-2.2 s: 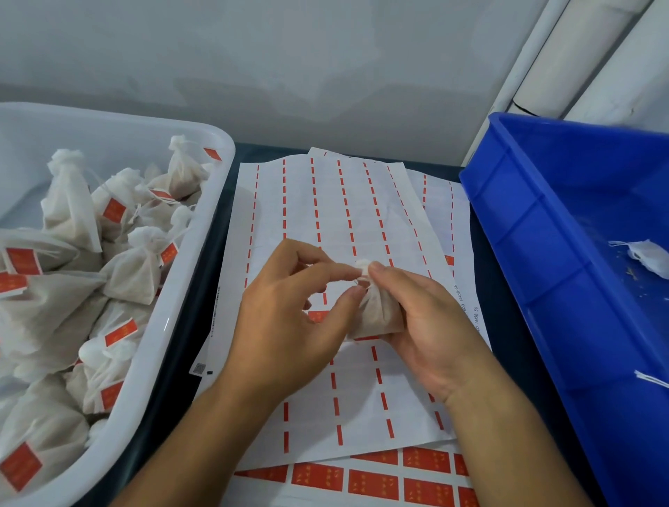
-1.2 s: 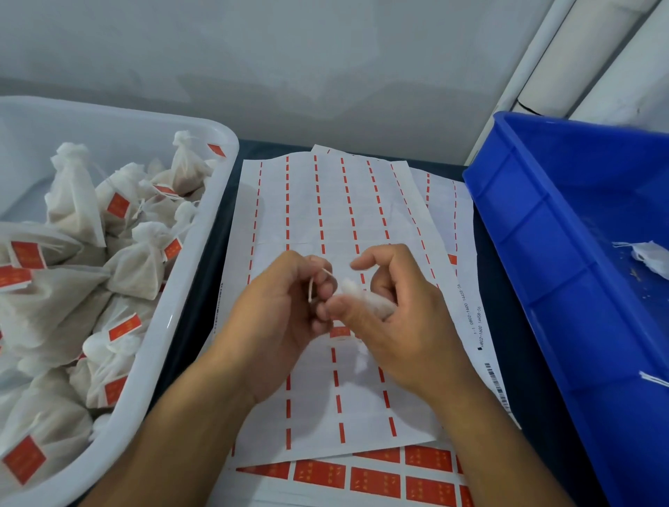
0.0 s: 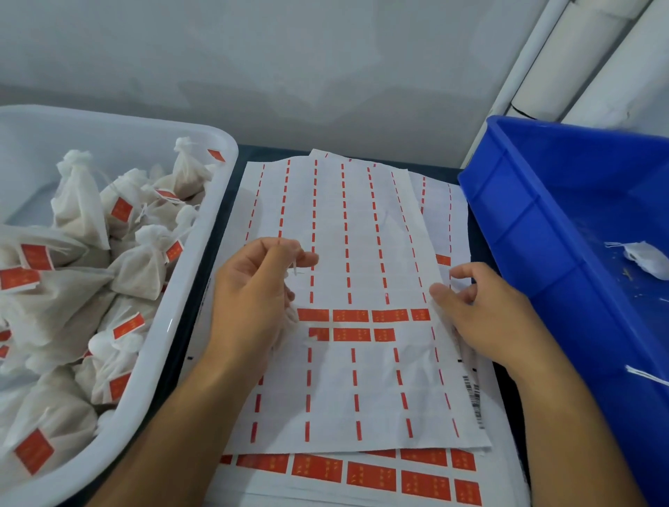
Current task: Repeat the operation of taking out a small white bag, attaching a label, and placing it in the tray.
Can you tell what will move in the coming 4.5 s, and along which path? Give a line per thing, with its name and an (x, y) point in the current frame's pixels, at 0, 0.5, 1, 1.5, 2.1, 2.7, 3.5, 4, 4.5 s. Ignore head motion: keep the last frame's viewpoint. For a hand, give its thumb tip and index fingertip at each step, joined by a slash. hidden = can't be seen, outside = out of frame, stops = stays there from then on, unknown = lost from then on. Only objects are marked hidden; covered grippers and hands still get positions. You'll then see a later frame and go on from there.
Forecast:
small white drawstring bag: (287, 322) (279, 276) (287, 278) stops
left hand: (290, 240)/(308, 252) (312, 252)/(309, 216) (405, 349)/(368, 342) (388, 335)/(370, 343) (392, 341)/(375, 346) (381, 325)/(378, 340) (383, 333)/(382, 349) (379, 325)/(375, 343) (392, 353)/(372, 353)
right hand: (428, 284)/(445, 279) (408, 323)/(385, 307) (417, 315)/(392, 298) (401, 310)/(386, 286) (400, 309)/(383, 289) (402, 309)/(385, 289) (402, 314)/(383, 296) (399, 326)/(381, 293) (387, 322)/(386, 293)

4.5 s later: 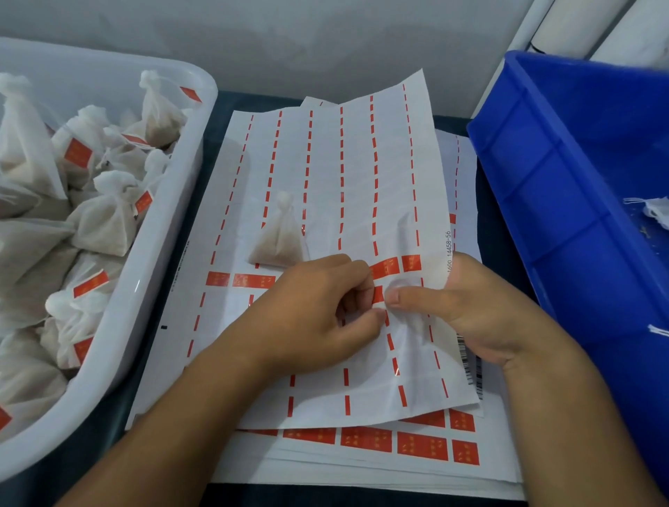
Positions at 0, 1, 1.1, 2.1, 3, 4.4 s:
small red label: (376, 295) (375, 293) (376, 293) (374, 296) (346, 286) (336, 185)
left hand: (390, 313)/(368, 315) (392, 303)/(371, 309) (392, 301)/(376, 309) (392, 298)/(379, 306) (375, 275)/(368, 288) (314, 209)/(292, 173)
right hand: (386, 280)/(385, 250) (381, 271)/(383, 245) (381, 270)/(383, 245) (383, 267)/(388, 242) (413, 254)/(414, 234) (365, 219)/(361, 220)

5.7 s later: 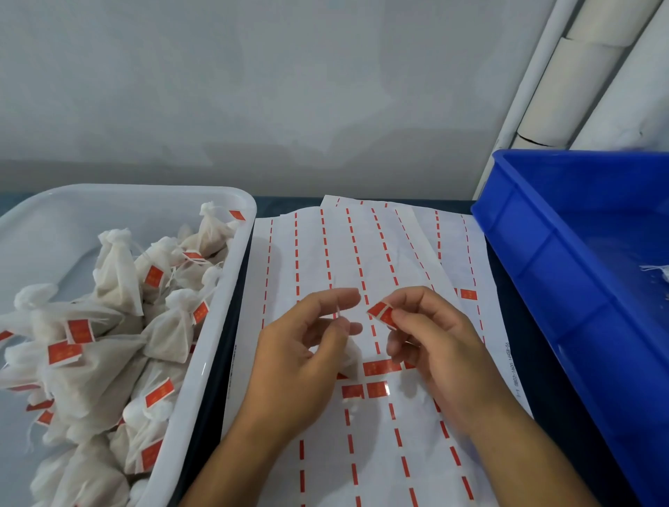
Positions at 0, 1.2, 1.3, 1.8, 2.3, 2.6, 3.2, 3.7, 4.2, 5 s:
small white drawstring bag: (348, 358) (367, 402) (367, 402) (367, 403) (346, 358) (341, 356) (340, 363) (308, 309) (188, 248) (202, 250)
small red label: (383, 314) (362, 332) (360, 332) (360, 325) (371, 309) (371, 308) (375, 308) (326, 247) (286, 239) (241, 230)
left hand: (340, 317)/(358, 295) (371, 333)/(371, 280) (370, 333)/(370, 280) (377, 333)/(346, 259) (378, 326)/(370, 310) (367, 324)/(367, 315) (371, 320)/(364, 316) (363, 317)/(311, 273) (362, 324)/(334, 285) (366, 334)/(334, 291)
right hand: (390, 309)/(380, 304) (381, 329)/(385, 297) (378, 330)/(373, 303) (378, 321)/(374, 318) (390, 308)/(396, 292) (383, 309)/(397, 298) (380, 312)/(374, 309) (310, 238)/(311, 238) (197, 182)/(198, 195) (593, 175)/(592, 159)

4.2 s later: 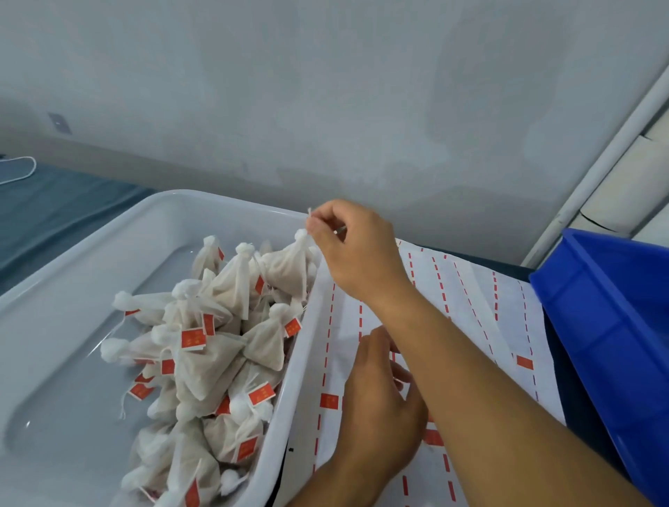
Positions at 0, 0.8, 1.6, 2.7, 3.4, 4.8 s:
small red label: (379, 279) (330, 260) stops
small white drawstring bag: hidden hidden (639, 336) (521, 242) (420, 379) (466, 398)
left hand: (435, 371)/(414, 330) (430, 381)/(407, 334) (421, 402)/(397, 342) (406, 334)/(417, 333) (414, 346)/(420, 358) (492, 422)/(466, 370)
right hand: (315, 217)/(312, 227) outside (636, 346)/(641, 335) (553, 214)/(545, 225) (466, 345)/(454, 350) (550, 338)/(534, 336)

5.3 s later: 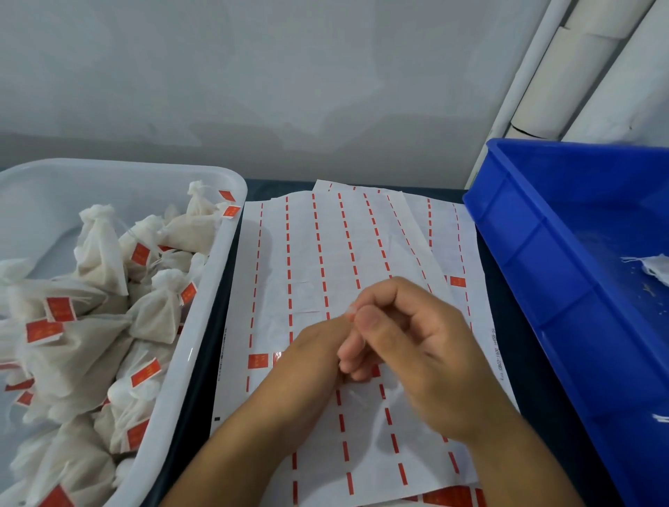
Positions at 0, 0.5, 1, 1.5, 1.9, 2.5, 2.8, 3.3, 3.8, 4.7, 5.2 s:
small white drawstring bag: (336, 308) (302, 291) (310, 286) (359, 335) (358, 338) (356, 342) (354, 349) (353, 340) (375, 321) (366, 326) (373, 330)
left hand: (362, 316)/(379, 367) (299, 286)/(325, 304) (321, 314)/(336, 315) (381, 334)/(378, 356) (379, 341)/(392, 373) (344, 305)/(377, 335) (333, 302)/(362, 320) (315, 290)/(352, 317) (357, 301)/(375, 309) (355, 300)/(356, 304) (352, 301)/(352, 312)
right hand: (355, 315)/(344, 322) (359, 311)/(354, 322) (386, 288)/(375, 296) (361, 307)/(353, 307) (354, 314)/(344, 313) (360, 317)/(358, 310) (355, 332)/(347, 325) (341, 345)/(334, 311) (371, 299)/(361, 292) (359, 297)/(355, 297) (370, 293)/(356, 299)

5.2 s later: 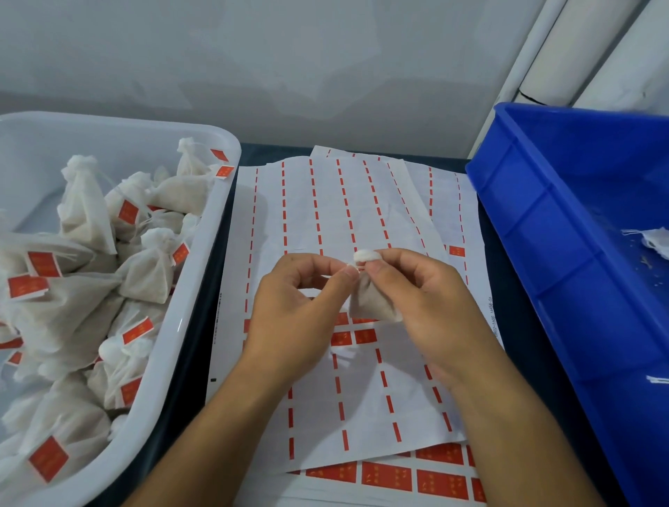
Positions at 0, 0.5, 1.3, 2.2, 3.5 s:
small white drawstring bag: (371, 294) (376, 301) (378, 291) (375, 292) (322, 300)
left hand: (350, 265)/(350, 276) (360, 268)/(355, 272) (362, 262)/(365, 279) (356, 260)/(366, 273) (308, 232)/(317, 240)
right hand: (370, 255)/(354, 262) (368, 266)/(343, 276) (369, 258)/(352, 273) (370, 261)/(352, 265) (364, 277)/(372, 255)

